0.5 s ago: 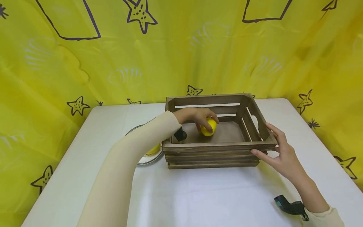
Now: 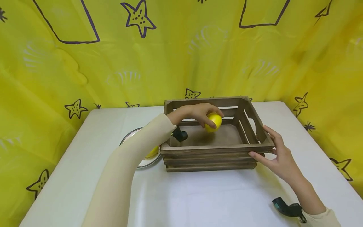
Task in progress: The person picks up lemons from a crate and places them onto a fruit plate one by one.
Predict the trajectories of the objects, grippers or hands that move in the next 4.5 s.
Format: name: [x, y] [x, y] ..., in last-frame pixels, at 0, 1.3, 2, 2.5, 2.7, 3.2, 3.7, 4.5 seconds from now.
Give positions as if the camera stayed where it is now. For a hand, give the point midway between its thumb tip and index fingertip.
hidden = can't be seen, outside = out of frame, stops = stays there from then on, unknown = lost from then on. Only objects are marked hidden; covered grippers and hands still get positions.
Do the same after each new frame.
yellow lemon: [213, 122] [215, 106] [192, 106] [166, 110] [159, 114] [140, 128] [131, 139] [132, 147]
left hand: [222, 123] [223, 106] [199, 106] [171, 111] [163, 116] [144, 128] [136, 137] [136, 144]

